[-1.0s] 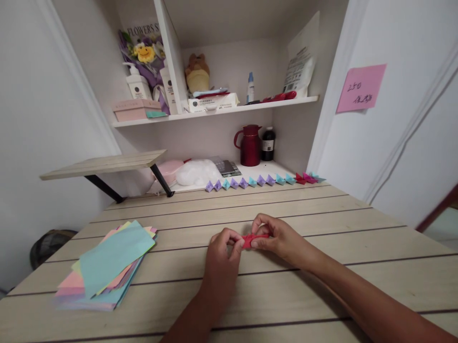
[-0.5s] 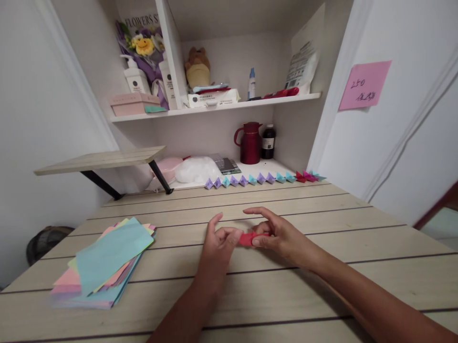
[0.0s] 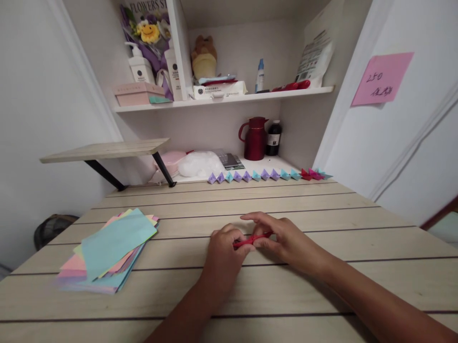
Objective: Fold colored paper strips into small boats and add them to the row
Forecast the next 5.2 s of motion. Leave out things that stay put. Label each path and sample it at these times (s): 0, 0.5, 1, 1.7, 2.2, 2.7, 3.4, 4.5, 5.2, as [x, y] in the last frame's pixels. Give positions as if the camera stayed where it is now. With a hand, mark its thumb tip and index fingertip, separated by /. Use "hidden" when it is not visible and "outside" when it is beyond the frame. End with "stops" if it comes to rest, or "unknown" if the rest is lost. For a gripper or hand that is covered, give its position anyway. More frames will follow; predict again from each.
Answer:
red paper boat: [248, 241] [251, 228] [248, 219] [250, 223] [254, 224] [256, 226] [253, 226] [249, 229] [246, 225]
left hand: [251, 247]/[247, 252] [245, 228]/[244, 239] [241, 221]/[239, 239] [244, 224]/[242, 238] [249, 226]/[244, 244] [250, 226]/[245, 244] [249, 230]/[248, 237] [240, 221]/[245, 242] [232, 219]/[232, 217]
right hand: [256, 241]/[241, 221] [252, 231]/[248, 206] [244, 239]/[242, 233] [253, 220]/[246, 232] [263, 207]/[251, 237] [250, 222]/[253, 235] [249, 221]/[250, 234] [254, 218]/[249, 236] [251, 226]/[244, 229]

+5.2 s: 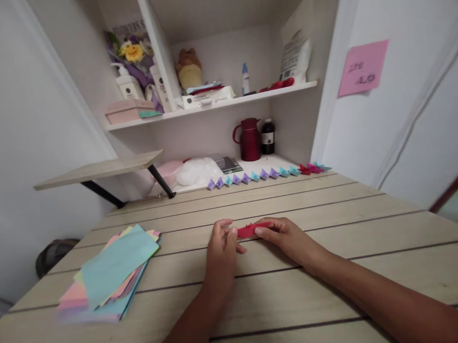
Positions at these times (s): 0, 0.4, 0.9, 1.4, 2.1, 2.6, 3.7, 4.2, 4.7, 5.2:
red paper boat: [249, 231] [260, 255] [258, 254] [259, 250] [254, 253] [259, 257] [263, 254] stops
left hand: [234, 227]/[234, 224] [240, 247]/[239, 235] [263, 269]/[257, 241] [253, 265]/[259, 257] [252, 261]/[254, 256] [255, 263]/[255, 263] [253, 266]/[255, 267] [248, 276]/[254, 260] [254, 275]/[261, 266] [266, 281]/[266, 268]
right hand: [254, 231]/[248, 236] [256, 244]/[252, 240] [265, 248]/[260, 246] [264, 240]/[259, 243] [263, 248]/[261, 252] [262, 249]/[262, 258] [270, 241]/[258, 235] [274, 234]/[271, 239] [272, 237]/[269, 242] [263, 237]/[256, 237]

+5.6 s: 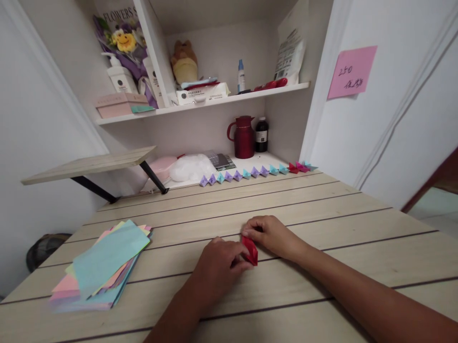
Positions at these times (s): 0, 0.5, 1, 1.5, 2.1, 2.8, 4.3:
left hand: [253, 270]/[252, 264] [251, 263]/[252, 265] [261, 280]/[252, 268] [232, 240]/[235, 230] [240, 251]/[247, 241] [241, 250]/[237, 251] [234, 254]/[244, 258]
right hand: [245, 233]/[245, 241] [245, 232]/[246, 243] [246, 228]/[242, 233] [249, 230]/[242, 230] [246, 238]/[244, 242] [250, 218]/[245, 219] [252, 248]/[248, 255]

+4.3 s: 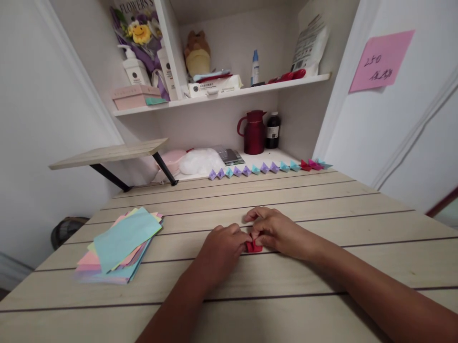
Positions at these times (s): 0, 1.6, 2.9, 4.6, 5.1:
red paper boat: [253, 246] [193, 202] [204, 176] stops
left hand: [242, 244]/[252, 248] [194, 210]/[198, 212] [201, 181]/[204, 181] [199, 181]/[202, 184] [189, 180]/[193, 180]
right hand: [260, 240]/[256, 246] [245, 213]/[243, 217] unknown

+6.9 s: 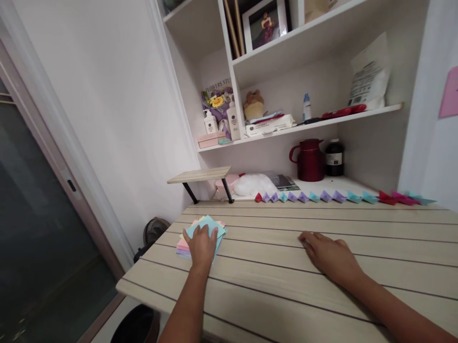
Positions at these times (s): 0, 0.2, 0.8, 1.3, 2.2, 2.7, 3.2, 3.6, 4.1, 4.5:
left hand: [215, 230]/[211, 230] [217, 232]/[210, 228] [218, 237]/[209, 225] [217, 237]/[210, 226] [217, 237]/[211, 227] [215, 237]/[211, 227] [209, 234]/[208, 228] [213, 235]/[209, 227] [210, 236]/[209, 227] [200, 231]/[202, 228]

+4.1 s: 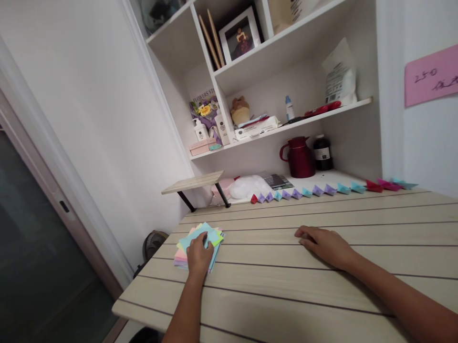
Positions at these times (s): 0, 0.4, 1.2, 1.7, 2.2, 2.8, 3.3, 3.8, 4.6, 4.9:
light blue paper sheet: [200, 235] [200, 235] [317, 234] [337, 251] [341, 252] [335, 260] [326, 264] [321, 259] [301, 232] [303, 232]
left hand: [208, 244]/[207, 234] [197, 239]/[199, 236] [283, 229]/[282, 229] [293, 235]/[290, 237] [298, 237]/[292, 239] [291, 231]/[296, 241] [287, 230]/[291, 245] [284, 228]/[291, 241] [282, 230]/[266, 214] [278, 228]/[278, 232]
right hand: [304, 241]/[299, 240] [304, 240]/[299, 240] [312, 210]/[295, 218] [310, 218]/[300, 212] [308, 232]/[304, 226] [313, 245]/[294, 218] [311, 237]/[297, 231] [317, 253]/[295, 232] [307, 226]/[302, 218] [301, 229]/[296, 219]

